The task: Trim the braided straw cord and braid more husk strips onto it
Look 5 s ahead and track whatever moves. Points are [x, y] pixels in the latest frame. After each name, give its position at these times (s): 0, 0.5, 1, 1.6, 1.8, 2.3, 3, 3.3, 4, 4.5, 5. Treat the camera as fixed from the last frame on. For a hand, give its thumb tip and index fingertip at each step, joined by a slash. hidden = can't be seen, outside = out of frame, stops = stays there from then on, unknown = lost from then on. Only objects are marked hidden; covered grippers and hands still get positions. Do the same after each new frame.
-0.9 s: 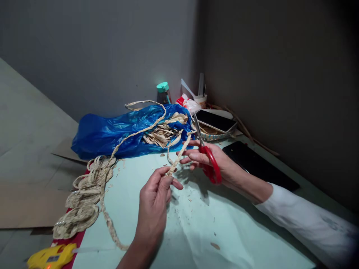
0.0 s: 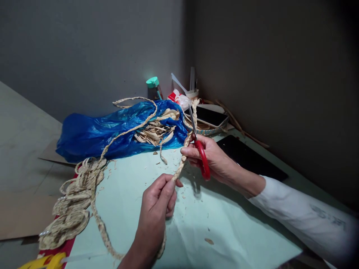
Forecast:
red-handled scissors: [198, 145] [190, 158] [185, 168] [185, 167] [186, 167] [187, 165] [186, 165] [190, 154] [188, 166] stops
braided straw cord: [174, 179] [176, 182] [154, 185] [160, 185] [159, 185] [162, 184] [159, 182] [158, 178] [160, 181] stops
left hand: [175, 178]/[180, 188] [177, 178]/[181, 180] [158, 175]/[160, 172] [164, 177]/[170, 187] [163, 176]/[169, 181] [168, 180]/[173, 186] [162, 179]/[167, 175] [160, 177]/[163, 169] [165, 179]/[172, 185] [165, 180]/[169, 188] [164, 179]/[168, 174]
right hand: [183, 151]/[187, 147] [175, 166]/[183, 161] [178, 177]/[184, 168] [191, 171]/[185, 160] [191, 172]/[184, 160] [194, 169]/[189, 162] [192, 165]/[190, 165] [188, 163]/[192, 160] [195, 168]/[191, 162] [191, 168]/[190, 162] [197, 167]/[192, 165]

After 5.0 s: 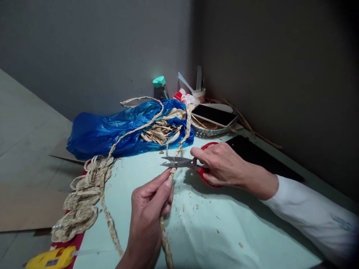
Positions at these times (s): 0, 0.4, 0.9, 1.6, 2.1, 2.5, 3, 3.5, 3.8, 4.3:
red-handled scissors: [195, 164] [197, 157] [194, 166] [192, 167] [210, 145] [208, 148] [208, 148] [197, 167] [192, 169] [192, 172]
braided straw cord: [170, 178] [167, 177] [168, 181] [168, 178] [179, 178] [184, 178] [182, 180] [159, 173] [163, 176] [164, 176]
left hand: [173, 178]/[176, 173] [171, 177]/[172, 167] [173, 178]/[179, 180] [172, 178]/[177, 175] [178, 177]/[181, 178] [186, 180]/[189, 181] [185, 180]/[183, 188] [164, 170]/[165, 170] [167, 173]/[168, 173] [169, 175]/[172, 181]
right hand: [205, 166]/[200, 165] [204, 162]/[200, 160] [204, 170]/[198, 163] [201, 167]/[197, 166] [190, 150]/[194, 146] [191, 156]/[190, 146] [190, 159]/[189, 144] [185, 177]/[193, 169] [187, 180]/[195, 173] [194, 178]/[195, 176]

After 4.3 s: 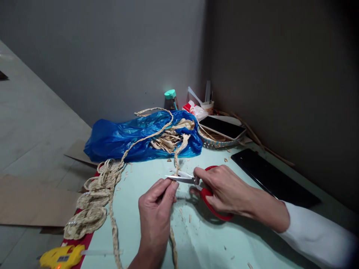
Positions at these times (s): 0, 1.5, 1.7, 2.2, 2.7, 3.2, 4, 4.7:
red-handled scissors: [200, 182] [204, 178] [203, 182] [202, 178] [207, 165] [217, 167] [216, 163] [210, 165]
braided straw cord: [173, 184] [170, 183] [172, 182] [174, 184] [171, 180] [194, 186] [195, 186] [188, 187]
left hand: [178, 183]/[180, 189] [174, 179]/[171, 169] [175, 181]/[169, 168] [178, 182]/[170, 168] [174, 177]/[173, 167] [193, 189]/[196, 190] [192, 188]/[193, 187] [183, 191]/[189, 192]
right hand: [202, 189]/[202, 187] [194, 187]/[200, 178] [195, 188]/[200, 178] [210, 185]/[205, 181] [200, 169]/[201, 169] [198, 167]/[205, 160] [196, 169]/[200, 157] [192, 173]/[201, 167]

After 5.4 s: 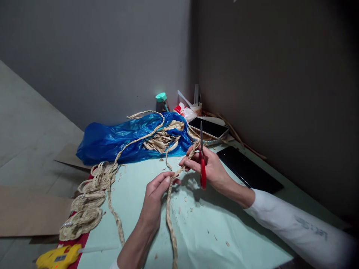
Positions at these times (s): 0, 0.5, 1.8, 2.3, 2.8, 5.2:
red-handled scissors: [202, 157] [193, 169] [199, 164] [207, 152] [201, 158] [233, 133]
braided straw cord: [172, 182] [164, 181] [171, 180] [175, 179] [188, 182] [182, 221]
left hand: [171, 177]/[175, 177] [166, 178]/[167, 175] [171, 181]/[174, 177] [174, 179]/[177, 187] [187, 185]/[190, 190] outside/[213, 243]
right hand: [183, 161]/[190, 157] [182, 175]/[185, 164] [184, 162]/[188, 159] [192, 162]/[187, 146] [185, 167]/[188, 153] [216, 128]/[222, 128]

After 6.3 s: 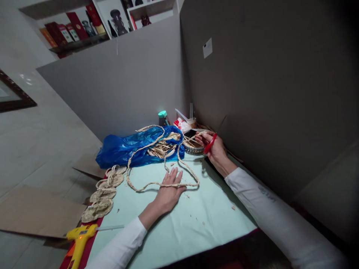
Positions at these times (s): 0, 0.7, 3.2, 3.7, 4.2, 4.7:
red-handled scissors: [214, 139] [211, 139] [187, 162] [180, 164] [179, 165] [179, 161]
braided straw cord: [179, 185] [166, 201] [153, 184] [158, 182] stops
left hand: [185, 186]/[183, 173] [206, 204]/[205, 185] [229, 226]/[240, 227] [180, 160]/[182, 163] [178, 158]/[177, 165] [176, 156]/[176, 160]
right hand: [202, 134]/[207, 133] [199, 135]/[206, 134] [178, 163]/[178, 156] [183, 168]/[178, 155] [181, 176]/[176, 157] [182, 176]/[176, 158]

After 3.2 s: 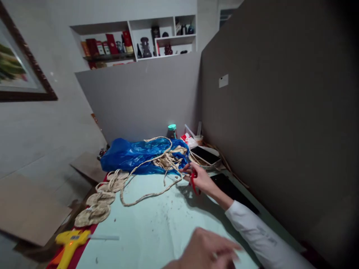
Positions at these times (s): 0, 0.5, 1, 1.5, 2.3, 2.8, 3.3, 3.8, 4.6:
red-handled scissors: [193, 178] [185, 179] [183, 180] [184, 176] [194, 182] stops
braided straw cord: [157, 194] [163, 193] [162, 194] [163, 192] [169, 188] [177, 180] stops
light-edged smartphone: [205, 155] [205, 155] [205, 155] [205, 155] [198, 148] [198, 147] [198, 146] [198, 139] [198, 132]
left hand: [238, 256]/[249, 260] [188, 174]/[188, 177] [185, 172]/[183, 179] [183, 169]/[181, 174] [189, 175]/[190, 181] [188, 172]/[189, 173] [176, 151]/[178, 151] [173, 154]/[175, 154] [173, 154]/[173, 152]
right hand: [185, 177]/[185, 170] [189, 184]/[185, 169] [185, 191]/[182, 171] [187, 192]/[183, 172] [201, 158]/[204, 151] unknown

